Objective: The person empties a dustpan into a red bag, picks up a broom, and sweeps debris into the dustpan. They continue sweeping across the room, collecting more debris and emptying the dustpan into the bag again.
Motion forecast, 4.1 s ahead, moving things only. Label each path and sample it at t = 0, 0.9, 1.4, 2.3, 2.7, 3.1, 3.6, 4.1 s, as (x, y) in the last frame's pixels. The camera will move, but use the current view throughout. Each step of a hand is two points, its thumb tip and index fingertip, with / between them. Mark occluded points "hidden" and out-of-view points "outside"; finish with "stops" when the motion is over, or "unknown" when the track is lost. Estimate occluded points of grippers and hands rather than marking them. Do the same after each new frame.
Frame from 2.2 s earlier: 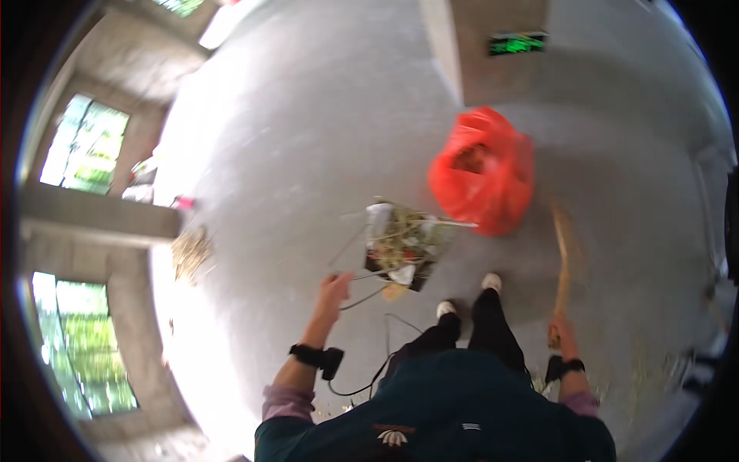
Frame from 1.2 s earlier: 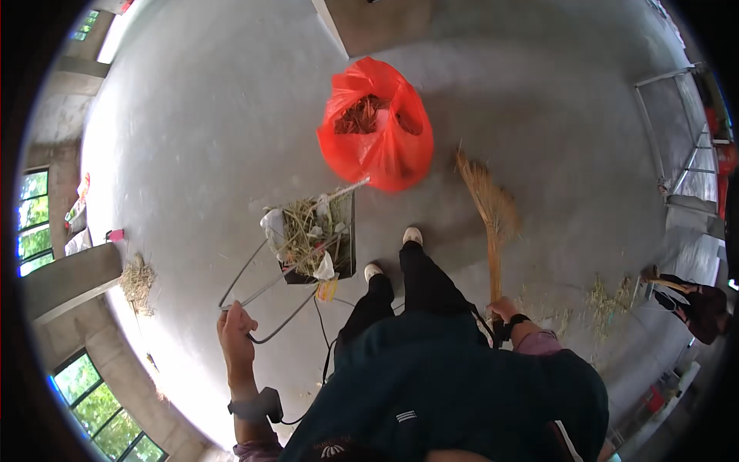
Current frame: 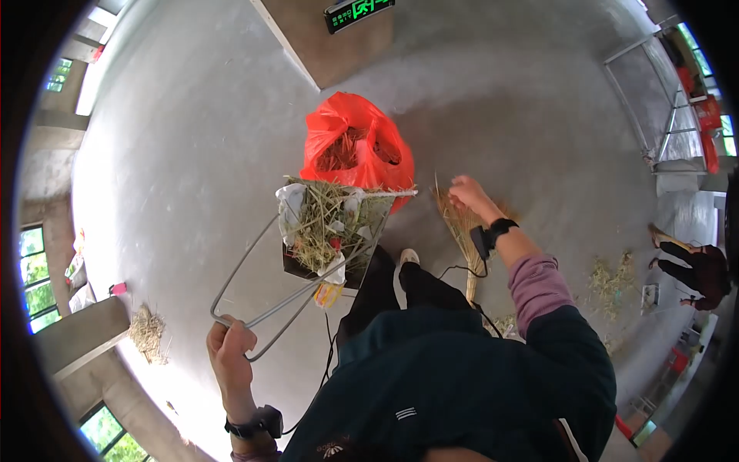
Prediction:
metal dustpan with wire handle: (329, 237) (350, 228) (342, 248) (357, 226) (317, 242) (311, 235) (350, 188) (352, 179)
red plastic bag: (358, 144) (369, 160) (351, 172) (368, 166) (348, 171) (340, 167) (356, 171) (359, 177)
left hand: (235, 321)/(236, 339) (292, 351)/(289, 355) (268, 357)/(267, 364) (343, 318)/(329, 334) (370, 338)/(349, 340) (370, 296)/(352, 293) (361, 239)/(342, 240) (360, 213)/(346, 212)
right hand: (452, 191)/(452, 187) (425, 188)/(425, 184) (400, 241)/(404, 243) (421, 211)/(422, 214) (392, 232)/(393, 233) (399, 224)/(399, 226) (411, 208)/(408, 206) (411, 211)/(408, 215)

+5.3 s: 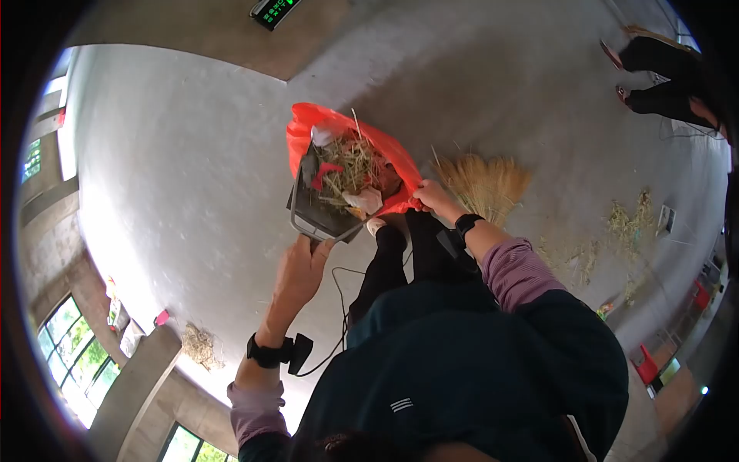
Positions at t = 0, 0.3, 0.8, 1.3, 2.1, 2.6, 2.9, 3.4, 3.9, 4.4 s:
metal dustpan with wire handle: (329, 194) (332, 203) (335, 214) (329, 232) (324, 237) (329, 239) (329, 232) (320, 261) (333, 288) (343, 280)
red plastic bag: (356, 156) (356, 164) (352, 167) (348, 165) (343, 168) (340, 166) (345, 160) (331, 179) (321, 191) (306, 209)
left hand: (330, 237)/(318, 238) (333, 230)/(322, 231) (325, 254)/(317, 260) (310, 289)/(303, 294) (283, 329)/(283, 339) (282, 319)/(282, 329) (271, 312)/(277, 328) (270, 343)/(281, 354) (303, 343)/(312, 349) (334, 334)/(336, 333)
right hand: (417, 194)/(414, 197) (418, 205)/(417, 203) (417, 206)/(417, 200) (417, 201)/(416, 199) (414, 203)/(412, 202) (412, 199)/(411, 199) (403, 196)/(404, 199) (379, 183)/(379, 190) (393, 192)/(397, 198) (373, 226)/(375, 226)

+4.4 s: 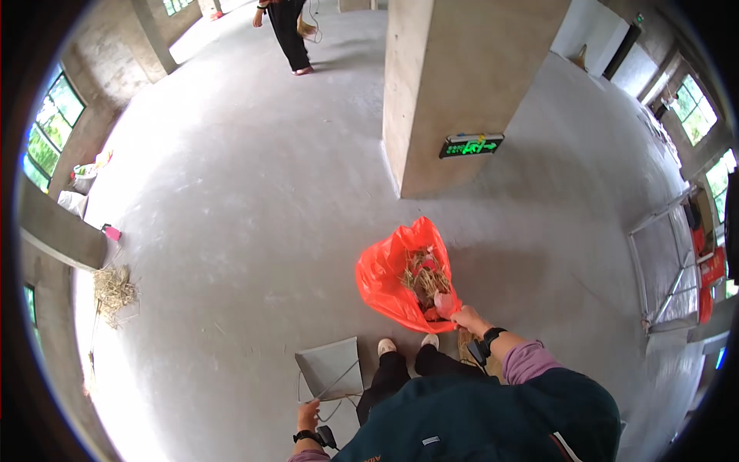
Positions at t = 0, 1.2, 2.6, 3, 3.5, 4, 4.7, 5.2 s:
metal dustpan with wire handle: (329, 370) (340, 350) stops
red plastic bag: (409, 277) (409, 277) (415, 287) (413, 289) stops
left hand: (317, 400)/(317, 402) (340, 366)/(341, 368) (407, 279)/(405, 276) (428, 305)/(434, 302) (385, 289)/(382, 288) (385, 294)/(384, 294) (425, 265)/(428, 258) (386, 265)/(383, 263)
right hand: (452, 317)/(453, 319) (459, 300)/(456, 303) (477, 313)/(474, 315) (486, 303)/(481, 302) (490, 304)/(486, 303) (488, 306)/(484, 308) (482, 303)/(478, 305) (484, 297)/(481, 300)

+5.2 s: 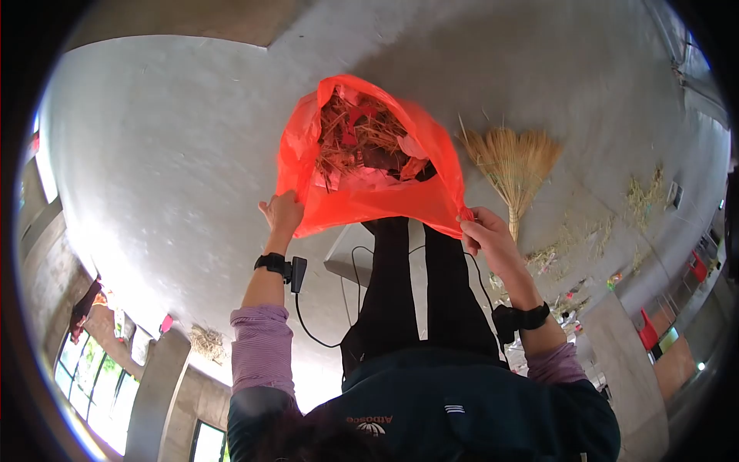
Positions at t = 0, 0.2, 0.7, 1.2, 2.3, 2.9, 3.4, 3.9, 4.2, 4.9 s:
straw broom: (513, 173) (513, 173) (513, 173) (513, 173) (513, 173) (513, 173) (513, 173) (519, 171) (531, 178) (629, 250)
red plastic bag: (368, 158) (367, 156) (366, 150) (358, 151) (329, 111) stops
left hand: (297, 204)/(293, 202) (293, 201)/(290, 200) (279, 214)/(275, 215) (236, 229)/(243, 226) (361, 316)/(360, 311) (379, 307)/(378, 305) (398, 284)/(396, 285) (395, 273)/(394, 274) (404, 271)/(404, 272) (405, 305)/(403, 304)
right hand: (466, 221)/(463, 222) (466, 221)/(463, 221) (466, 227)/(463, 226) (445, 239)/(443, 238) (521, 264)/(520, 263) (522, 248)/(518, 250) (529, 251)/(528, 253) (509, 220)/(514, 216) (510, 229)/(516, 229) (564, 290)/(559, 289)

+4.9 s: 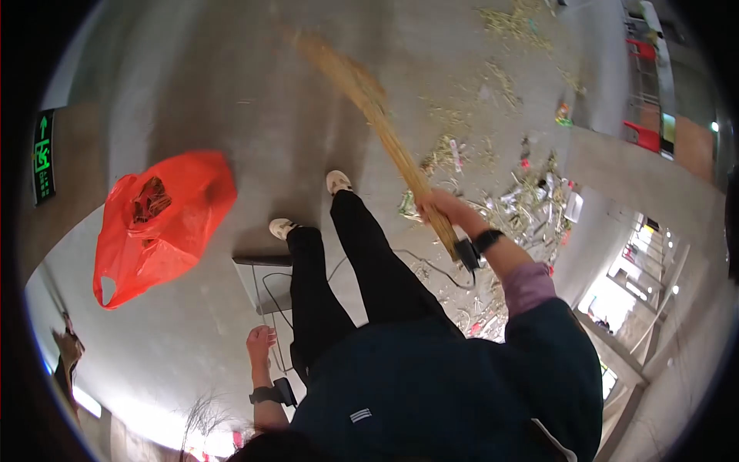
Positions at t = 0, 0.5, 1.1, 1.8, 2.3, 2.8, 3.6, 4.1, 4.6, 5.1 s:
straw broom: (369, 106) (439, 91) (397, 85) (391, 72) (392, 64) (276, 35) (218, 70) (488, 49) (600, 129) (459, 37)
left hand: (265, 328)/(268, 327) (272, 337)/(274, 334) (275, 335)/(275, 330) (297, 336)/(298, 332) (287, 323)/(289, 319) (266, 321)/(271, 319) (210, 272)/(213, 271) (228, 205)/(229, 207) (250, 176)/(251, 178) (255, 179)/(255, 182)
right hand: (419, 205)/(417, 206) (436, 149)/(435, 154) (426, 178)/(430, 175) (404, 157)/(410, 158) (436, 143)/(432, 147) (381, 110)/(375, 120) (280, 73)/(279, 87) (496, 132)/(473, 135) (541, 172)/(533, 173) (481, 88)/(471, 92)

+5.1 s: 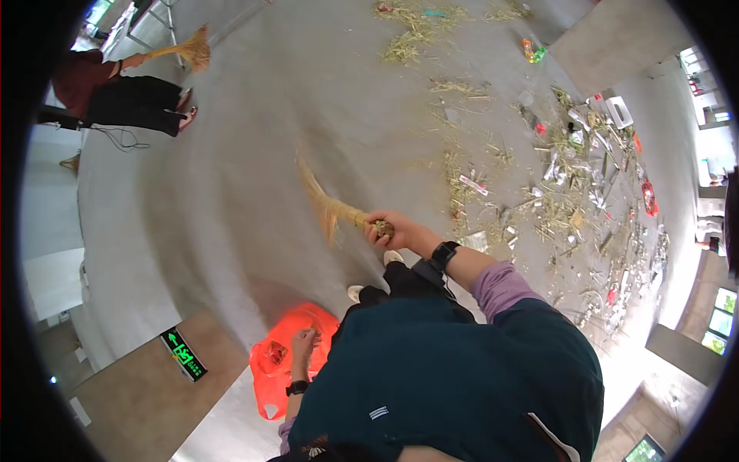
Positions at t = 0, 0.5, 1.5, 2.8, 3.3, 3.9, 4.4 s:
straw broom: (330, 208) (373, 190) (428, 256) (504, 401) (552, 337) (546, 392) (508, 440)
left hand: (313, 331)/(315, 330) (320, 349)/(320, 349) (298, 273)/(298, 276) (444, 257)/(438, 256) (457, 214)/(452, 215) (503, 260)/(498, 258) (534, 312)/(531, 308)
right hand: (369, 217)/(367, 226) (437, 206)/(424, 217) (464, 310)/(447, 311) (490, 395)/(485, 395) (528, 348)/(523, 349) (516, 396)/(510, 396) (495, 432)/(491, 429)

